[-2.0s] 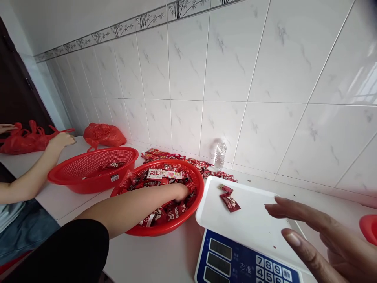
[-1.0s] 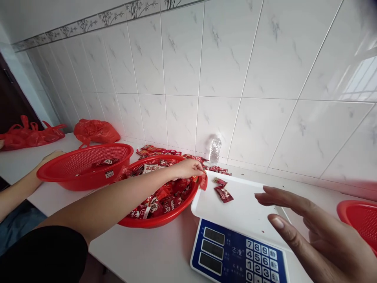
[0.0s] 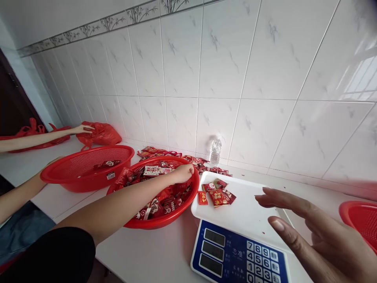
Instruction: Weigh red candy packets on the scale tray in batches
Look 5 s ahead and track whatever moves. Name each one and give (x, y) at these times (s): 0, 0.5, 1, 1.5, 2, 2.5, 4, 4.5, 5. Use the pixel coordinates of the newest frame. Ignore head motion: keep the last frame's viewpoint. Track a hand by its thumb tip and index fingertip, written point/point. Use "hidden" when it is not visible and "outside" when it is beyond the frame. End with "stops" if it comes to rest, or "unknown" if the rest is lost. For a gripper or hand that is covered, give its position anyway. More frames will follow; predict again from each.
bunch of red candy packets: (218, 194) (218, 194) (218, 194) (218, 194) (225, 196) (231, 199) (222, 199) stops
left hand: (191, 176)/(194, 177) (195, 194)/(190, 193) (193, 188)/(188, 191) (203, 177)/(203, 174) (223, 200)/(222, 182) (238, 201)/(233, 190) unknown
right hand: (274, 220)/(263, 198) (270, 223)/(261, 199) (271, 226)/(261, 201) (271, 221)/(260, 199) (268, 220)/(257, 198) (279, 225)/(266, 199) (236, 196)/(227, 183) (230, 199)/(225, 188) (235, 204)/(237, 196)

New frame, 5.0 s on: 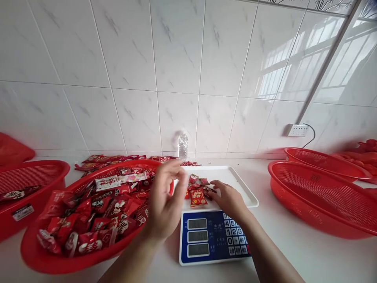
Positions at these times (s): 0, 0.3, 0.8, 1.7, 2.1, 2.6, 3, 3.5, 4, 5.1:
bunch of red candy packets: (199, 191) (199, 191) (198, 195) (190, 193) (194, 190) (196, 195) (185, 197) (170, 188) (169, 186) (195, 194)
left hand: (188, 188)/(185, 173) (195, 199)/(199, 190) (201, 206)/(204, 200) (183, 194)/(182, 198) (182, 193)/(180, 180) (192, 201)/(190, 181) (185, 197)/(187, 194) (171, 190)/(173, 189) (169, 191)/(172, 185) (192, 207)/(191, 191)
right hand: (210, 192)/(210, 185) (217, 191)/(214, 189) (215, 203)/(211, 204) (207, 202)/(199, 203) (214, 201)/(207, 199) (208, 219)/(199, 221) (205, 219)/(194, 218) (209, 188)/(200, 183) (181, 196)/(182, 180) (198, 173)/(200, 179)

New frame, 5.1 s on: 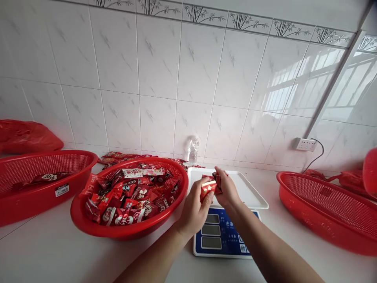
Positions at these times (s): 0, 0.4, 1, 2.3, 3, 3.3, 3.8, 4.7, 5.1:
bunch of red candy packets: (211, 186) (206, 187) (204, 181) (220, 178) stops
left hand: (211, 193)/(210, 179) (204, 191)/(202, 176) (198, 187)/(197, 171) (207, 190)/(211, 187) (210, 192)/(214, 195) (213, 193)/(216, 195) (213, 192)/(216, 193) (213, 191)/(216, 193) (209, 188)/(214, 186)
right hand: (215, 167)/(215, 174) (215, 173)/(201, 177) (203, 187)/(198, 173) (224, 166)/(213, 166) stops

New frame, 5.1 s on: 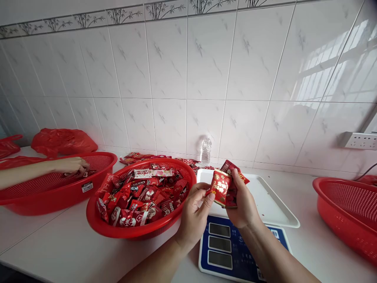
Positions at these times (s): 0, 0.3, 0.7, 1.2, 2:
bunch of red candy packets: (226, 186) (224, 185) (223, 185) (220, 185) (216, 192)
left hand: (213, 195)/(219, 192) (213, 195)/(220, 193) (218, 198)/(222, 197) (215, 195)/(221, 194) (212, 199)/(213, 178)
right hand: (233, 168)/(223, 171) (228, 170)/(219, 176) (228, 170)/(219, 173) (223, 174)/(218, 179) (216, 183)/(209, 186)

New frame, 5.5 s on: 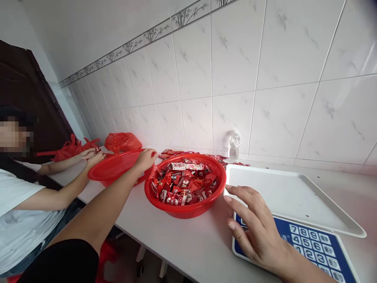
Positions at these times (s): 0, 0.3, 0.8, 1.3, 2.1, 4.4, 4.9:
left hand: (158, 153)/(157, 153) (185, 156)/(184, 154) (153, 197)/(155, 194) (141, 172)/(145, 171) unknown
right hand: (234, 219)/(226, 200) (242, 214)/(240, 193) (244, 213)/(244, 190) (242, 215)/(241, 190) (249, 209)/(246, 186) (249, 204)/(244, 180) (250, 205)/(245, 181)

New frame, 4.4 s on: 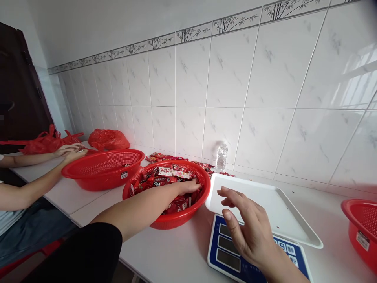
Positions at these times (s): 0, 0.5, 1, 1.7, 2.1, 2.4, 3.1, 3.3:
red and yellow candy packet: hidden hidden hidden (228, 177) (231, 191) (231, 191) (239, 189) (241, 189)
small red candy packet: hidden hidden hidden (223, 193) (232, 207) stops
right hand: (225, 213)/(222, 189) (225, 214)/(222, 190) (225, 214)/(220, 193) (246, 197)/(244, 176) (239, 188)/(233, 176) (229, 205)/(221, 188) (239, 197)/(237, 191) (243, 196)/(241, 190)

